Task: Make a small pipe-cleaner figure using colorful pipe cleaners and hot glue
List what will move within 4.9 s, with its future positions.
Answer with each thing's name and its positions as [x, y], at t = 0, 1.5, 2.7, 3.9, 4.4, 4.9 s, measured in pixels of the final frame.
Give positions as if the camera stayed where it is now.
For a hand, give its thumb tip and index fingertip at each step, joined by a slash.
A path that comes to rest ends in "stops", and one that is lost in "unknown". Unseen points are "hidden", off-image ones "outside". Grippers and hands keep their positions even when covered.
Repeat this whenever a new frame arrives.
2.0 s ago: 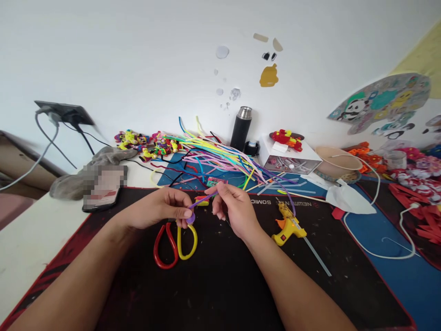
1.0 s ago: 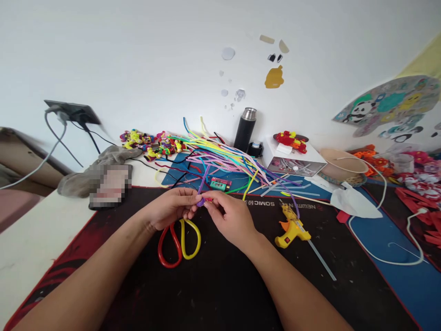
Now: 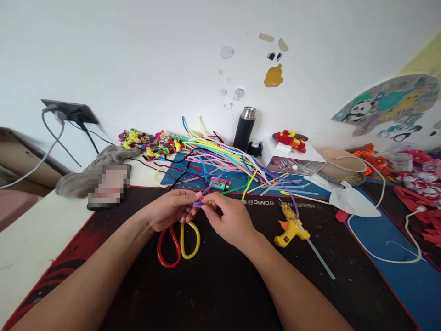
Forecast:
purple pipe cleaner with coiled end: [202, 198] [205, 198] [205, 194] [210, 201] [216, 192] [217, 191]
small yellow and pink pipe-cleaner piece: [206, 201] [206, 201] [206, 201] [206, 201] [206, 201] [203, 191]
left hand: [206, 195]/[199, 207] [209, 203]/[206, 202] [203, 190]/[199, 193] [211, 195]/[205, 200] [208, 205]/[211, 198] [208, 197]/[207, 188]
right hand: [204, 205]/[200, 204] [212, 197]/[208, 199] [210, 197]/[207, 202] [206, 198]/[206, 205] [214, 189]/[216, 197] [216, 188]/[218, 196]

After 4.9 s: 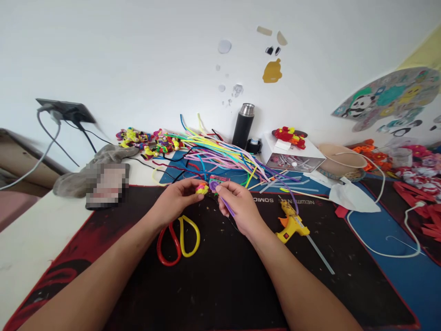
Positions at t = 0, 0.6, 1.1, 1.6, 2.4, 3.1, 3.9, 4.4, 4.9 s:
purple pipe cleaner with coiled end: [216, 188] [212, 193] [212, 193] [211, 193] [210, 194] [208, 197] [207, 194] [206, 193] [204, 190]
left hand: [207, 195]/[206, 186] [205, 195]/[207, 185] [206, 195]/[208, 186] [205, 195]/[208, 186] [202, 199]/[204, 189] [208, 194]/[204, 199] [206, 191]/[201, 196] [207, 188]/[202, 192] [205, 192]/[201, 190]
right hand: [215, 186]/[217, 194] [211, 190]/[213, 198] [210, 190]/[212, 198] [209, 190]/[212, 198] [208, 192]/[211, 199] [206, 197]/[206, 203] [204, 195]/[205, 203] [206, 195]/[206, 203] [207, 193]/[207, 200]

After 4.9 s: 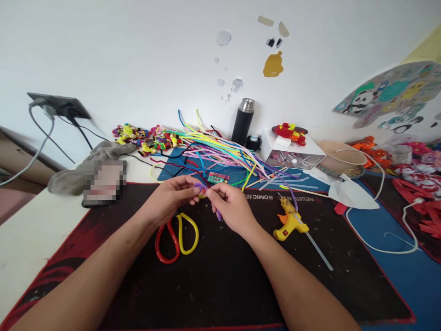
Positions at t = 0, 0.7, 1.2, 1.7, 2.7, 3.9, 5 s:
left hand: [203, 190]/[200, 187] [203, 188]/[198, 190] [206, 188]/[201, 190] [204, 189]/[199, 190] [208, 190]/[203, 193] [203, 194]/[199, 198] [204, 193]/[197, 197]
right hand: [206, 190]/[206, 198] [206, 191]/[207, 198] [207, 190]/[206, 197] [208, 190]/[206, 196] [205, 193]/[206, 201] [214, 183]/[216, 195] [276, 233]/[275, 228]

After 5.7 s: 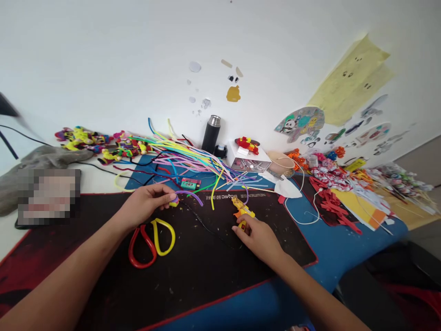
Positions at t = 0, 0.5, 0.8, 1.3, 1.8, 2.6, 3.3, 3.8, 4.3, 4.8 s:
purple pipe cleaner with coiled end: [185, 193] [199, 214] [207, 228] [198, 212] [190, 208] [175, 197] [179, 190] [167, 178] [164, 174] [165, 172]
yellow hot glue gun: [243, 212] [227, 213] [213, 202] [209, 190] [204, 180] [196, 165] [210, 166] [212, 169] [206, 176] [206, 178]
left hand: [182, 195]/[175, 201] [195, 215]/[189, 219] [203, 232]/[197, 234] [194, 213]/[193, 216] [189, 207]/[190, 211] [175, 195]/[177, 201] [178, 190]/[179, 197] [169, 179]/[166, 188] [168, 177]/[162, 187] [169, 178]/[163, 183]
right hand: [235, 227]/[237, 224] [232, 223]/[230, 223] [220, 209]/[217, 210] [205, 204]/[215, 205] [201, 192]/[211, 195] [182, 184]/[187, 185] [199, 182]/[197, 181] [198, 187]/[191, 179] [199, 186]/[190, 190] [197, 188]/[191, 201]

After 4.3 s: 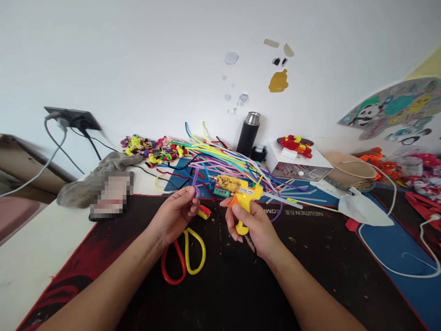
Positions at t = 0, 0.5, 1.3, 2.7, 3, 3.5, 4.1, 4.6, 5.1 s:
purple pipe cleaner with coiled end: [196, 183] [196, 181] [199, 186] [202, 187] [202, 187] [199, 188] [200, 190] stops
yellow hot glue gun: [243, 193] [245, 196] [240, 200] [237, 204] [238, 204] [237, 205] [238, 205] stops
left hand: [199, 188]/[194, 197] [199, 189]/[194, 192] [205, 193]/[199, 197] [208, 195]/[201, 197] [207, 195]/[200, 198] [206, 197]/[200, 202] [207, 200]/[201, 204] stops
right hand: [233, 203]/[222, 205] [231, 205]/[223, 219] [226, 206]/[223, 223] [222, 210]/[227, 229] [221, 210]/[227, 228] [221, 212]/[226, 227] [221, 212]/[224, 227] [222, 211]/[228, 230] [223, 211]/[230, 232]

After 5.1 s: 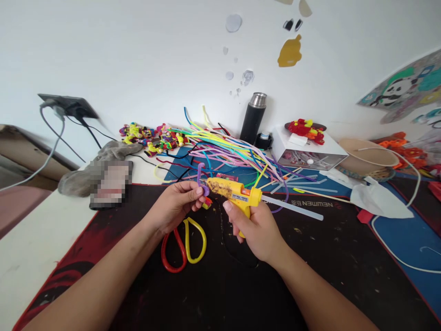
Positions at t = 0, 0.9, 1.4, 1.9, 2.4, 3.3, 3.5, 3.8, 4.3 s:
purple pipe cleaner with coiled end: [201, 180] [202, 181] [187, 166] [187, 166] [194, 172] [206, 183] [211, 187] [214, 194] [213, 189]
yellow hot glue gun: [240, 195] [243, 194] [255, 187] [270, 218] [295, 233] [278, 223] stops
left hand: [208, 190]/[201, 195] [209, 191]/[203, 196] [198, 179]/[193, 185] [193, 177]/[192, 183] [200, 182]/[198, 186] [212, 195]/[205, 198] [215, 201]/[208, 203] [218, 206]/[211, 208] [214, 196]/[208, 199]
right hand: [223, 201]/[231, 223] [224, 199]/[232, 221] [238, 189]/[227, 201] [260, 203]/[247, 213] [290, 219]/[270, 228] [261, 229]/[262, 236] [237, 209]/[238, 196] [219, 188]/[220, 184] [222, 189]/[218, 187]

